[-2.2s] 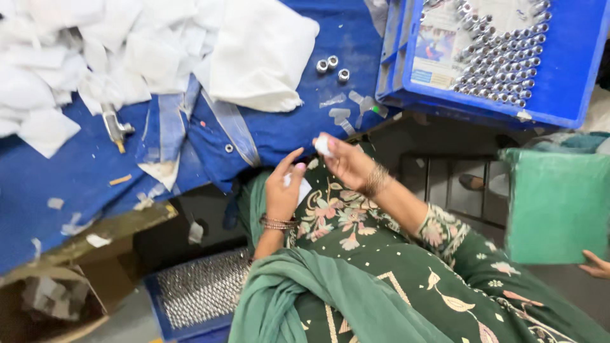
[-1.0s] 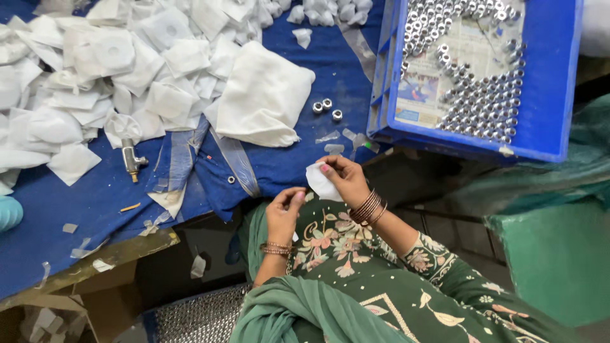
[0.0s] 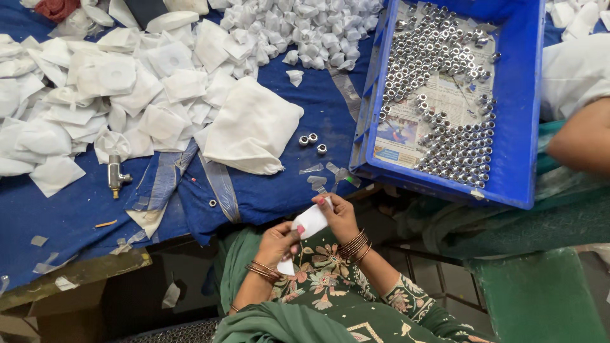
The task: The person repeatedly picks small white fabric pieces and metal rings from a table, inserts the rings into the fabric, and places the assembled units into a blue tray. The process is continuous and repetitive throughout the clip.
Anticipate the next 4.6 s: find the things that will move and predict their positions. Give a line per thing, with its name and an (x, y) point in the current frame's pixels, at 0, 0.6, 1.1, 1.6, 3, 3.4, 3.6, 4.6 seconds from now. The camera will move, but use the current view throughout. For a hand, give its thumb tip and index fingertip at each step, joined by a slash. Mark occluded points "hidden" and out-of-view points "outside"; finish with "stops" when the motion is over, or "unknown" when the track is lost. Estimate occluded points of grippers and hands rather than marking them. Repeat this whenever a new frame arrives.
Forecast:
small white fabric pouch: (312, 220) (296, 207) (303, 218) (298, 198) (307, 194) (298, 194) (302, 194) (275, 219)
chrome metal ring: (303, 140) (303, 140) (303, 140) (303, 140) (294, 187) (301, 203) hidden hidden
left hand: (301, 228)/(304, 226) (302, 217)/(299, 213) (294, 212)/(293, 202) (281, 185)/(278, 180) (293, 189)/(295, 175) (303, 207)/(296, 206) (298, 209)/(290, 205) (264, 220)/(260, 210)
right hand: (318, 200)/(313, 198) (312, 216)/(307, 201) (311, 221)/(308, 195) (320, 203)/(310, 194) (324, 201)/(316, 193) (316, 198)/(314, 194) (310, 205)/(306, 199) (287, 222)/(280, 213)

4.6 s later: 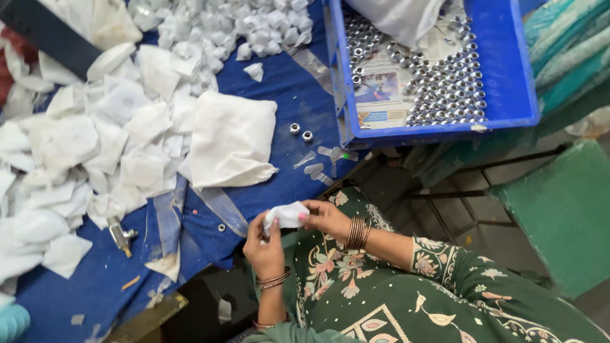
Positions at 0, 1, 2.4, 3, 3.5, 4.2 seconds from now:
small white fabric pouch: (287, 215) (294, 214) (274, 50) hidden hidden hidden
small white fabric pouch: hidden hidden hidden (278, 227) (286, 219) (282, 208)
left hand: (277, 221)/(269, 213) (291, 224)/(287, 214) (290, 218)/(292, 209) (284, 220)/(264, 205) (265, 226)/(263, 219) (287, 224)/(284, 221)
right hand: (299, 215)/(291, 207) (298, 217)/(290, 204) (306, 76)/(295, 65) (289, 224)/(284, 220) (295, 211)/(292, 209) (288, 222)/(294, 219)

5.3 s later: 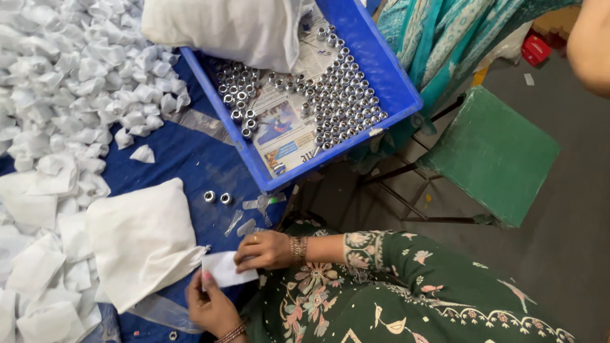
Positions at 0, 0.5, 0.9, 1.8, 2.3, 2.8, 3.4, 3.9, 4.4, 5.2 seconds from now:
small white fabric pouch: (228, 269) hidden hidden (228, 251) (223, 246) (224, 254) (235, 269) (243, 278) (259, 294) (254, 253)
chrome metal ring: (210, 196) (210, 196) (210, 196) (210, 235) (209, 254) (235, 272) (241, 297) hidden hidden hidden
left hand: (208, 273)/(204, 269) (224, 223)/(218, 215) (226, 215)/(216, 205) (214, 239)/(209, 242) (212, 252)/(202, 243) (235, 274)/(229, 274) (241, 297)/(237, 301) (241, 293)/(229, 288) (251, 304)/(249, 283) (256, 275)/(246, 269)
right hand: (246, 265)/(235, 268) (241, 260)/(230, 252) (240, 262)/(231, 255) (238, 255)/(219, 254) (240, 248)/(222, 249) (246, 263)/(231, 261) (251, 280)/(238, 276) (253, 307)/(233, 300) (256, 274)/(243, 266) (263, 250)/(253, 236)

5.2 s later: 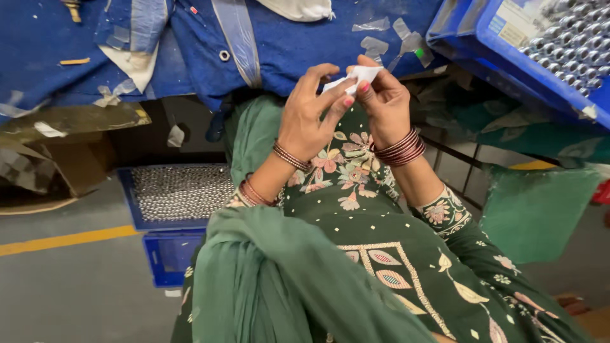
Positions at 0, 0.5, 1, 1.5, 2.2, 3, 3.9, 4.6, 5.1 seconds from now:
small white fabric pouch: (355, 79) (363, 82) (365, 84) (362, 63) hidden hidden hidden hidden hidden
small white fabric pouch: hidden hidden hidden hidden hidden (303, 24) (341, 70) (340, 55) (394, 5)
large white cloth bag: (297, 8) (297, 8) (297, 8) (297, 8) outside outside outside stops
left hand: (347, 98)/(346, 83) (350, 98)/(350, 86) (347, 105)/(350, 91) (330, 93)/(339, 69) (297, 32)/(300, 6) (288, 41)/(286, 34) (324, 54)/(311, 23) (353, 78)/(340, 44) (360, 5)/outside
right hand: (358, 86)/(356, 63) (364, 89)/(361, 66) (367, 90)/(365, 65) (381, 57)/(367, 40) outside outside (353, 90)/(360, 84) (356, 79)/(358, 55) (396, 35)/(394, 6)

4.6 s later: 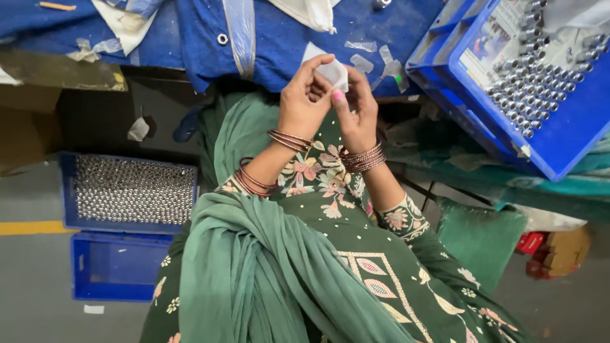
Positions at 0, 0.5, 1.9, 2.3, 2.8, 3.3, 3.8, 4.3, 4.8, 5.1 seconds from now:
small white fabric pouch: (327, 69) (379, 38) (345, 60) (351, 58) (357, 52) (329, 71) (343, 68) (331, 95) (312, 133) (307, 130)
chrome metal ring: (381, 3) (381, 3) (335, 44) (326, 36) (337, 39) (352, 78) (337, 84) hidden hidden hidden
left hand: (336, 92)/(328, 59) (351, 28)/(357, 21) (324, 45)/(329, 36) (321, 45)/(336, 53) (330, 46)/(343, 59) (340, 91)/(344, 81) (326, 99)/(329, 87) (306, 102)/(308, 82) (312, 130)/(321, 117) (303, 121)/(313, 118)
right hand: (339, 93)/(343, 73) (378, 63)/(379, 38) (344, 87)/(349, 64) (350, 83)/(355, 63) (355, 72)/(357, 65) (351, 84)/(351, 62) (350, 96)/(346, 72) (308, 119)/(302, 101) (315, 117)/(295, 116) (312, 116)/(292, 115)

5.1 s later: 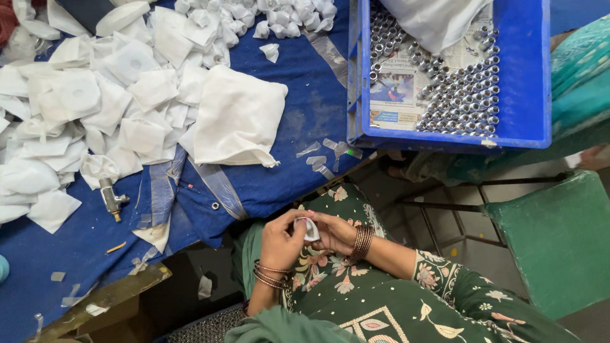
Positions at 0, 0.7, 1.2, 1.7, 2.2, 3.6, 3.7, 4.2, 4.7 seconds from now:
small white fabric pouch: (308, 229) (304, 206) (310, 205) (304, 217) (313, 226) (285, 71) (283, 63) (283, 63) hidden
large white cloth bag: (238, 116) (238, 116) (238, 116) (238, 116) (238, 116) (248, 118) (247, 113) (249, 105) (257, 125)
left hand: (302, 223)/(309, 216) (292, 220)/(291, 212) (295, 230)/(294, 212) (287, 223)/(284, 212) (291, 232)/(295, 221) (265, 169)/(261, 158) (263, 162)/(257, 149) (243, 106)/(238, 99) (263, 174)/(254, 172)
right hand: (312, 212)/(298, 219) (308, 212)/(300, 201) (301, 215)/(297, 199) (296, 227)/(289, 210) (303, 231)/(293, 215) (278, 134)/(267, 111) (280, 124)/(272, 101) (279, 123)/(269, 101) (287, 140)/(271, 118)

